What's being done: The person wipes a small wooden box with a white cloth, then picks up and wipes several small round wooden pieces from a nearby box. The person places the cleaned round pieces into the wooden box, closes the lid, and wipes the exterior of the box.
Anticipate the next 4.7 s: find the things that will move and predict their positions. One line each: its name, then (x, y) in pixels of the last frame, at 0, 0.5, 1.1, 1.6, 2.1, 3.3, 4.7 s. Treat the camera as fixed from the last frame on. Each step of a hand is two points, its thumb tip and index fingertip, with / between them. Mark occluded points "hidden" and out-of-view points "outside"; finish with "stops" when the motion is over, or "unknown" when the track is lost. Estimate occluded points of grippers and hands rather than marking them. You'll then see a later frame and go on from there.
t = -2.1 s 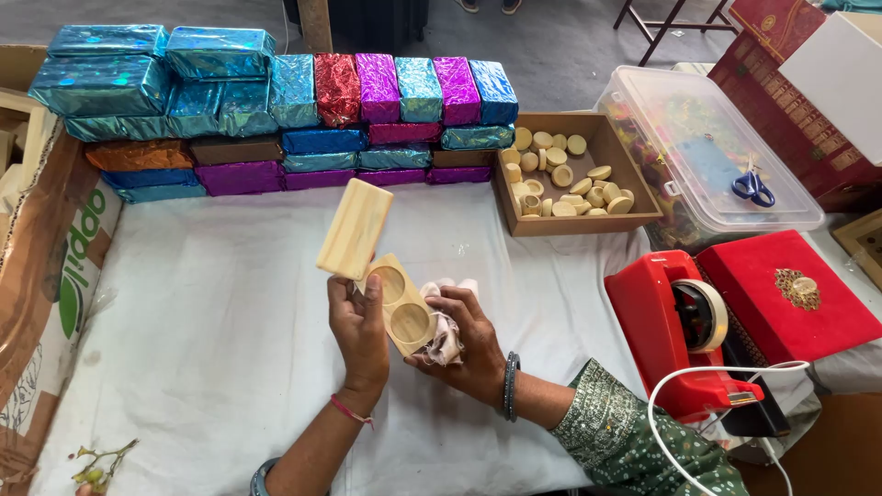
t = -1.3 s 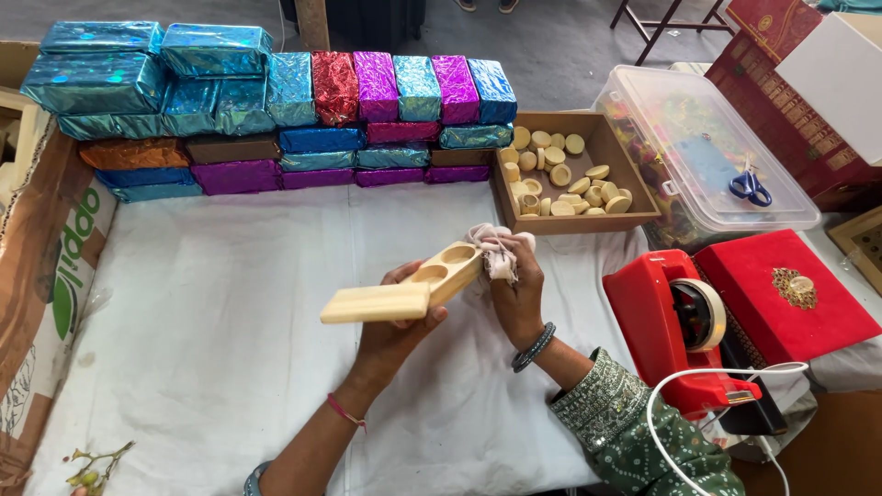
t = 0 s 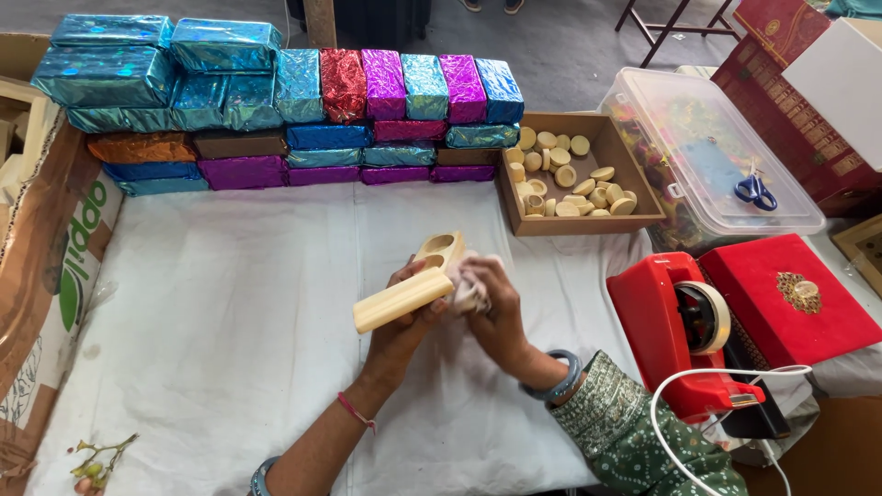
wooden box with swivel lid: (425, 276) (440, 278) (429, 270) (425, 271) (399, 287) (411, 292) (405, 288)
white cloth: (469, 285) (486, 267) (490, 266) (486, 272) (470, 282) (454, 309) (428, 334)
left hand: (441, 304)/(427, 264) (462, 324)/(444, 271) (411, 298)/(417, 268) (395, 293)/(408, 243) (392, 275)/(386, 251) (447, 309)/(404, 265) (396, 277)/(409, 279)
right hand: (468, 297)/(461, 269) (452, 312)/(448, 289) (484, 273)/(481, 251) (489, 251)/(472, 242) (466, 303)/(463, 269) (445, 317)/(446, 288) (446, 373)/(438, 359)

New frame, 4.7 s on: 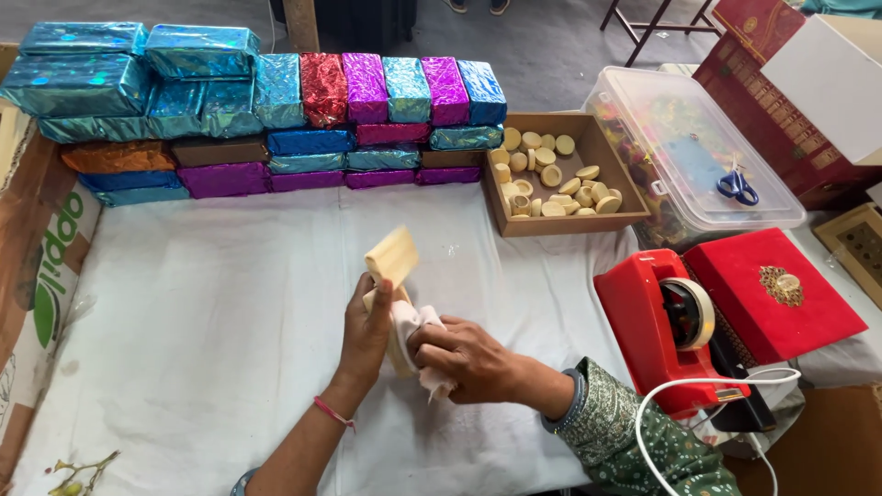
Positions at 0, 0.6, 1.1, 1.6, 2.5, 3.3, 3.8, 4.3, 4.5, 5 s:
wooden box with swivel lid: (394, 292) (413, 316) (422, 300) (407, 350) (419, 351) (418, 339) (423, 342) (418, 329) (431, 362) (450, 351)
white cloth: (418, 338) (431, 313) (457, 323) (420, 315) (441, 271) (458, 268) (456, 267) (490, 250) (439, 270) (475, 278)
left hand: (384, 281)/(398, 282) (394, 289)/(413, 285) (420, 321)/(418, 276) (394, 283)/(437, 299) (405, 286)/(439, 300) (414, 291)/(442, 311) (418, 293)/(444, 313) (396, 283)/(435, 308) (434, 311)/(446, 297) (464, 356)/(455, 309)
right hand: (437, 376)/(428, 362) (429, 348)/(426, 331) (456, 321)/(451, 297) (435, 355)/(427, 341) (442, 318)/(428, 284) (449, 307)/(436, 255) (452, 310)/(439, 254) (478, 267)/(478, 231) (438, 317)/(425, 277) (462, 274)/(464, 270)

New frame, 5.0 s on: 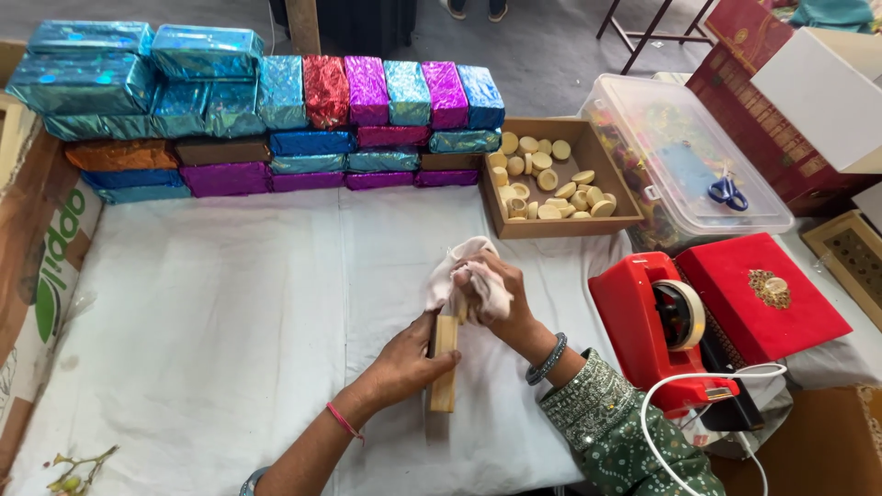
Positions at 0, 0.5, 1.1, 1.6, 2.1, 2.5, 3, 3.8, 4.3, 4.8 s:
wooden box with swivel lid: (444, 351) (413, 318) (405, 322) (403, 324) (417, 338) (412, 345) (422, 346) (435, 321) (429, 336) (397, 298)
white cloth: (469, 280) (474, 270) (457, 276) (458, 281) (472, 277) (464, 274) (448, 311) (463, 325) (473, 313) (435, 327)
left hand: (457, 356)/(449, 310) (407, 312)/(421, 297) (393, 308)/(419, 312) (395, 308)/(423, 312) (434, 313)/(441, 307) (412, 295)/(431, 323) (412, 287)/(429, 307) (426, 268)/(438, 256) (399, 262)/(417, 248) (345, 261)/(365, 246)
right hand: (456, 276)/(458, 272) (470, 249)/(479, 252) (444, 290)/(440, 247) (452, 293)/(448, 243) (463, 280)/(461, 239) (444, 290)/(449, 252) (441, 323)/(431, 288) (440, 346)/(431, 318) (441, 319)/(463, 315) (411, 365)/(418, 299)

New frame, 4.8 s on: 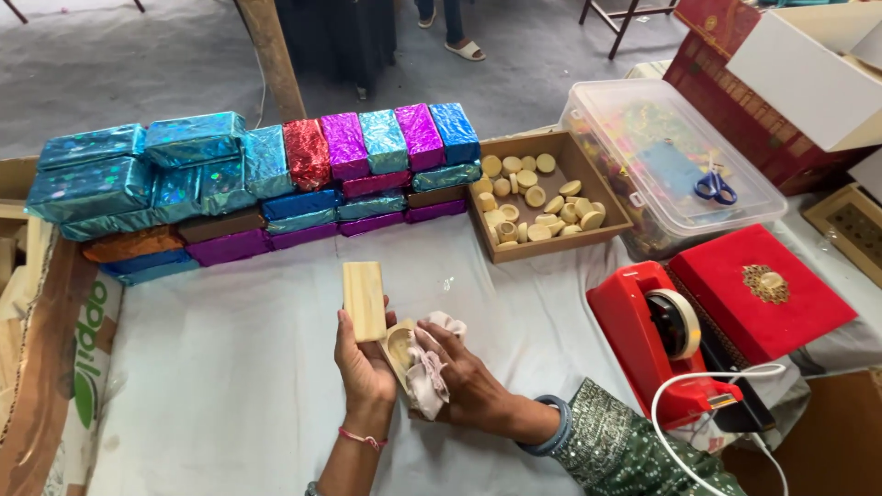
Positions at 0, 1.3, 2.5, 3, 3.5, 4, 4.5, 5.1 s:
wooden box with swivel lid: (393, 342) (400, 328) (413, 332) (384, 336) (387, 347) (404, 363) (401, 374) (410, 362)
white cloth: (429, 369) (474, 322) (482, 303) (458, 335) (455, 321) (468, 331) (447, 399) (445, 388)
left hand: (337, 314)/(357, 294) (407, 330)/(388, 309) (414, 335)/(407, 304) (363, 320)/(374, 306) (359, 325)/(369, 297) (375, 325)/(397, 297) (429, 387)/(418, 325) (418, 334)/(438, 335)
right hand: (411, 409)/(409, 346) (451, 333)/(455, 302) (474, 305)/(464, 281) (438, 353)/(439, 328) (455, 365)/(444, 309) (456, 339)/(456, 314) (439, 416)/(432, 399) (431, 399)/(413, 392)

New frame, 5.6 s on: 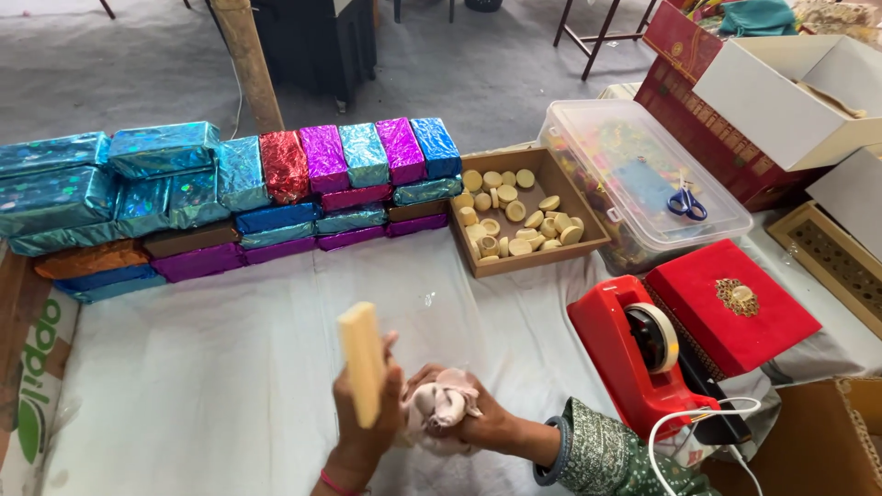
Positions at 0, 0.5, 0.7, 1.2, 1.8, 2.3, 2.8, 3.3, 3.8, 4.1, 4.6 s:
wooden box with swivel lid: (367, 379) (361, 374) (393, 386) (408, 414) (321, 360) (304, 366) (300, 375) stops
white cloth: (440, 411) (417, 463) (434, 431) (444, 382) (441, 348) (438, 357) (435, 341) (437, 343) (438, 345) (479, 308) (437, 370)
small round wooden piece: (515, 211) (515, 211) (515, 211) (515, 211) (515, 211) (515, 211) (515, 211) (527, 206) (541, 200) (434, 326) (428, 337)
left hand: (397, 365)/(393, 341) (386, 357)/(380, 348) (421, 376)/(395, 348) (373, 350)/(422, 341) (260, 339)/(279, 333) (242, 371)/(243, 357) (307, 323)/(308, 310) (521, 214)/(533, 194) (536, 212)/(551, 181) (447, 338)/(429, 309) (415, 365)/(410, 340)
right hand: (426, 424)/(412, 404) (427, 456)/(400, 437) (418, 450)/(406, 432) (446, 411)/(431, 367) (436, 363)/(436, 345) (432, 378)/(430, 348) (433, 353)/(443, 334) (433, 356)/(441, 339) (434, 352)/(441, 338) (473, 298)/(471, 302) (434, 393)/(418, 366)

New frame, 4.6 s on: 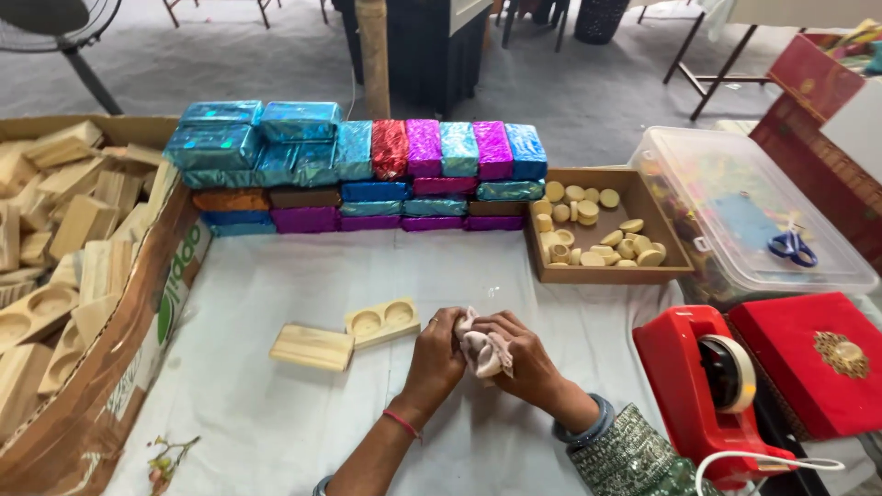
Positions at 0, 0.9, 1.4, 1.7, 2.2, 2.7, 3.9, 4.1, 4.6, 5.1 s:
white cloth: (484, 346) (496, 344) (507, 341) (505, 345) (508, 340) (489, 347) (506, 342) (498, 343) (497, 343) (506, 340)
small round wooden piece: (482, 316) (466, 333) (486, 330) (486, 330) (482, 331) hidden (489, 334) stops
left hand: (464, 340)/(464, 316) (456, 319)/(478, 333) (480, 336)/(492, 327) (481, 334)/(495, 340) (482, 341)/(492, 321) (474, 335)/(482, 319) (487, 345)/(492, 324) (480, 336)/(487, 338) (480, 337)/(488, 339) (482, 340)/(494, 327)
right hand: (478, 367)/(467, 337) (485, 349)/(488, 314) (494, 341)/(493, 317) (486, 348)/(487, 316) (490, 343)/(498, 319) (484, 357)/(480, 329) (492, 351)/(491, 322) stops

